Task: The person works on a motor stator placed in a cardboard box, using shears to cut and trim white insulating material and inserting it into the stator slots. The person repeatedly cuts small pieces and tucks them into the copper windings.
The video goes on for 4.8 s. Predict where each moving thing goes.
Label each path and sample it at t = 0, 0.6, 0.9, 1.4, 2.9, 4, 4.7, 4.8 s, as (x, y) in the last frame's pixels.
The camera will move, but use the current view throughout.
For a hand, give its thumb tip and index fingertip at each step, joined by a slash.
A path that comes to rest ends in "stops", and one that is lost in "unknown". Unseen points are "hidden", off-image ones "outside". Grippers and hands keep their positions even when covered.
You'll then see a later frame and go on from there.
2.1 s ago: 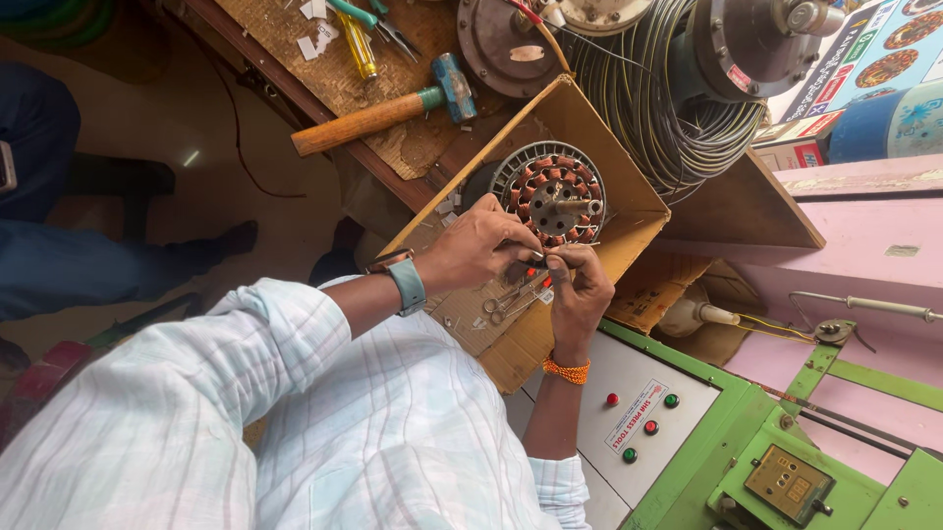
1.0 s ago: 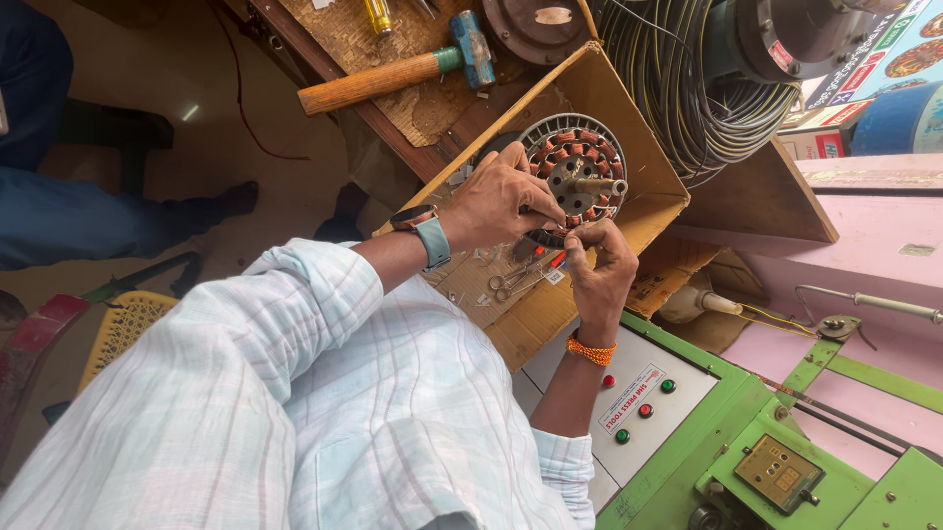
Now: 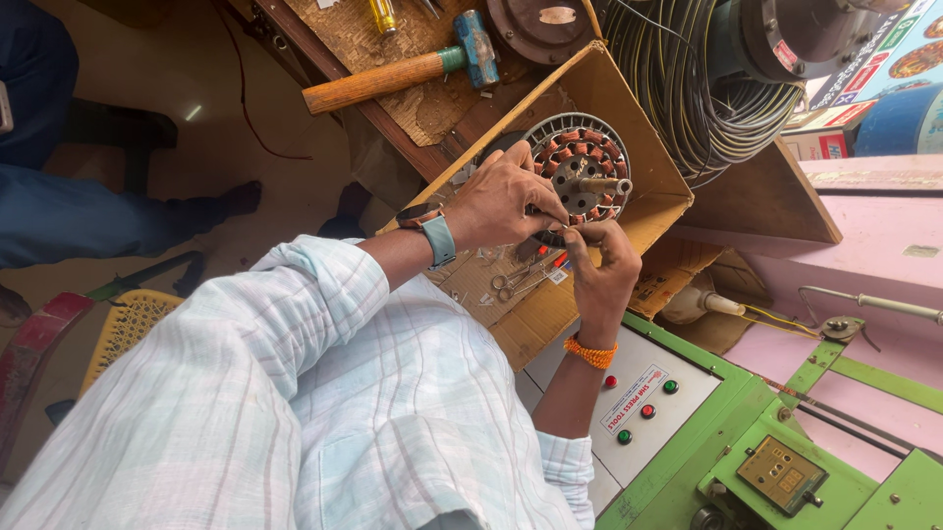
left hand: (558, 233)/(566, 223) (561, 230)/(563, 224) (565, 236)/(565, 222) (561, 234)/(564, 222) (553, 224)/(556, 213) (609, 239)/(599, 229) (629, 216)/(624, 179) (609, 165)/(602, 154)
right hand: (567, 231)/(573, 234) (564, 235)/(579, 225) (571, 229)/(579, 225) (567, 230)/(577, 224) (583, 230)/(586, 233) (591, 240)/(623, 231) (636, 298)/(637, 288) (624, 304)/(623, 293)

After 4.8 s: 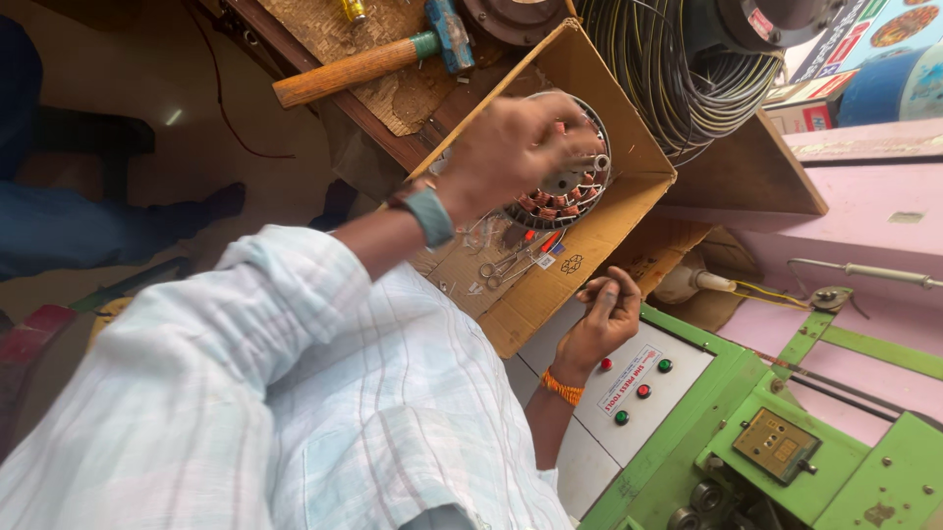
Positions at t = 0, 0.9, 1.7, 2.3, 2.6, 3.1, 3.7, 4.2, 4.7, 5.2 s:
metal shears: (511, 262) (511, 262) (511, 262) (511, 262) (511, 262) (511, 262) (511, 262) (547, 232) (545, 236) (500, 266)
small white insulation paper piece: hidden hidden hidden (483, 193) (501, 262) (531, 289) (515, 250) (525, 184) (511, 178) (529, 211)
left hand: (584, 142)/(576, 131) (358, 105)/(341, 122) (292, 98)/(271, 128) (430, 195)/(441, 194) (493, 262)/(509, 253) (525, 292)/(523, 282) (517, 252)/(509, 237) (526, 193)/(525, 187) (521, 185)/(517, 179) (532, 202)/(534, 206)
right hand: (613, 283)/(611, 272) (490, 172)/(513, 142) (490, 153)/(497, 132) (488, 196)/(488, 179) (514, 255)/(513, 239) (528, 300)/(537, 288) (507, 263)/(521, 258) (516, 246)/(525, 244) (514, 254)/(537, 255) (480, 285)/(522, 277)

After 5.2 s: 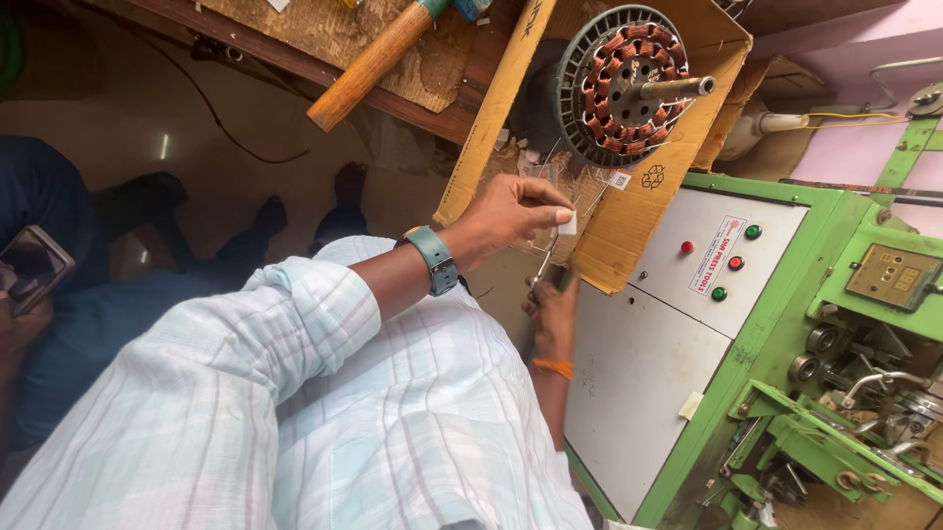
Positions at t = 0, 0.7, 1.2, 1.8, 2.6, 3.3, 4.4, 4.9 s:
metal shears: (548, 256) (609, 281) (611, 265) (739, 277) (728, 325) (760, 319) (617, 281) (694, 295)
small white insulation paper piece: (567, 222) (633, 243) (632, 226) (626, 253) hidden hidden (631, 249) (653, 214)
left hand: (568, 216)/(570, 213) (643, 226)/(637, 228) (642, 208)/(634, 212) (622, 248)/(631, 223) (628, 341)/(636, 319) (661, 305)/(667, 286) (634, 233)/(632, 231) (640, 213)/(627, 207)
right hand: (535, 278)/(570, 254) (582, 365)/(546, 295) (590, 346)/(554, 300) (649, 278)/(673, 242) (633, 339)/(642, 318) (667, 313)/(688, 290) (599, 377)/(565, 298) (652, 362)/(617, 275)

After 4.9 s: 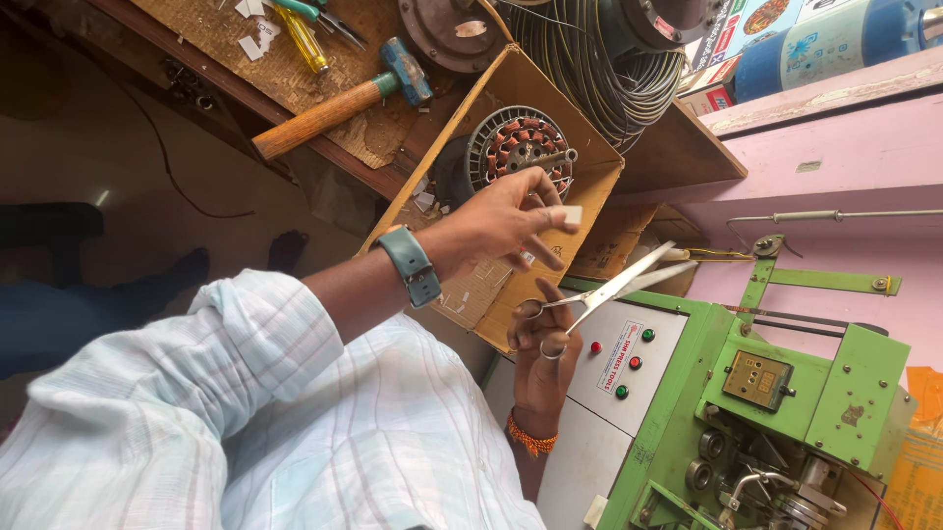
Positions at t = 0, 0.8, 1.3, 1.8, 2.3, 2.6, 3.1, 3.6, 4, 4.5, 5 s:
metal shears: (601, 296) (539, 294) (522, 304) (548, 294) (534, 297) (581, 301) (533, 262) (486, 225) stops
small white insulation paper piece: (570, 215) (563, 244) (546, 254) (554, 252) (563, 250) (548, 207) (514, 246) (526, 281) (539, 297) (551, 304) (549, 302)
left hand: (560, 210)/(551, 210) (560, 234)/(561, 232) (547, 242)/(546, 240) (548, 229)/(544, 231) (559, 247)/(565, 236) (543, 199)/(544, 202) (509, 236)/(509, 226) (518, 276)/(517, 268) (533, 296)/(526, 285) (549, 305)/(542, 303) (545, 300)/(545, 296)
right hand: (564, 344)/(540, 283) (493, 362)/(484, 300) (486, 367)/(470, 316) (519, 361)/(499, 318) (496, 360)/(486, 322) (543, 339)/(530, 312) (488, 252)/(483, 261) (536, 298)/(550, 278) (540, 297)/(546, 292) (550, 303)/(558, 306) (556, 304)/(554, 297)

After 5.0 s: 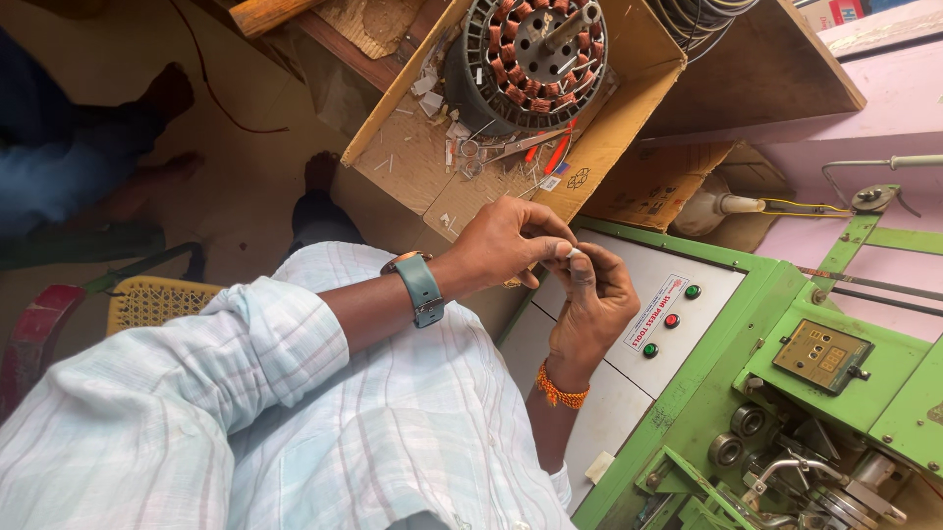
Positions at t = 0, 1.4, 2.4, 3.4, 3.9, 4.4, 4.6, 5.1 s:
small white insulation paper piece: (573, 253) (591, 217) (578, 123) (575, 125) (583, 121) (575, 125) (584, 118) hidden
left hand: (568, 250)/(570, 246) (587, 214)/(590, 201) (566, 116)/(568, 106) (477, 86)/(510, 115) (482, 97)/(511, 136) (564, 119)/(563, 107) (574, 115)/(571, 114) (587, 115)/(584, 111)
right hand: (581, 256)/(581, 249) (598, 224)/(596, 218) (585, 125)/(588, 124) (584, 124)/(580, 119) (587, 126)/(597, 125) (588, 148)/(590, 138) (587, 141)/(593, 130) (578, 120)/(589, 121)

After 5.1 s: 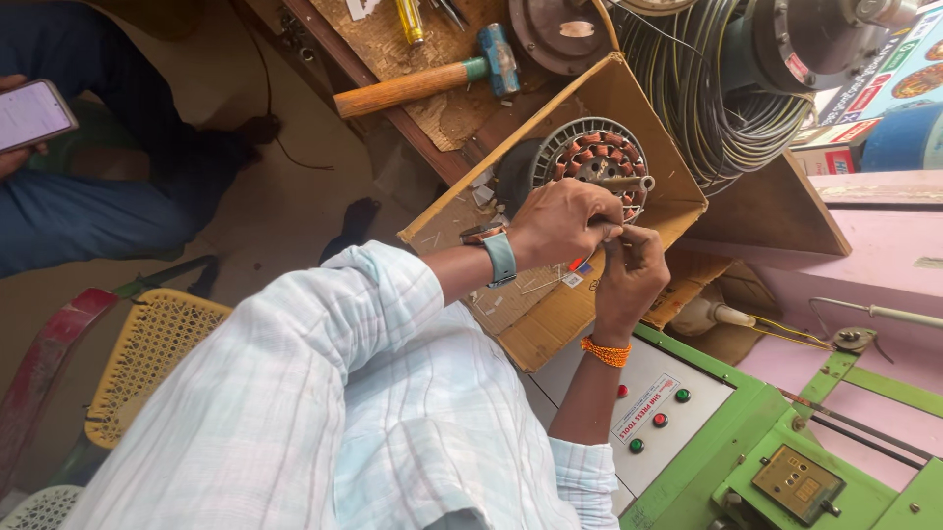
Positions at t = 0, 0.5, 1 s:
left hand: (617, 228)/(615, 224) (614, 226)/(610, 222) (585, 171)/(584, 175)
right hand: (607, 227)/(617, 230) (613, 224)/(622, 228) (653, 309)/(645, 301)

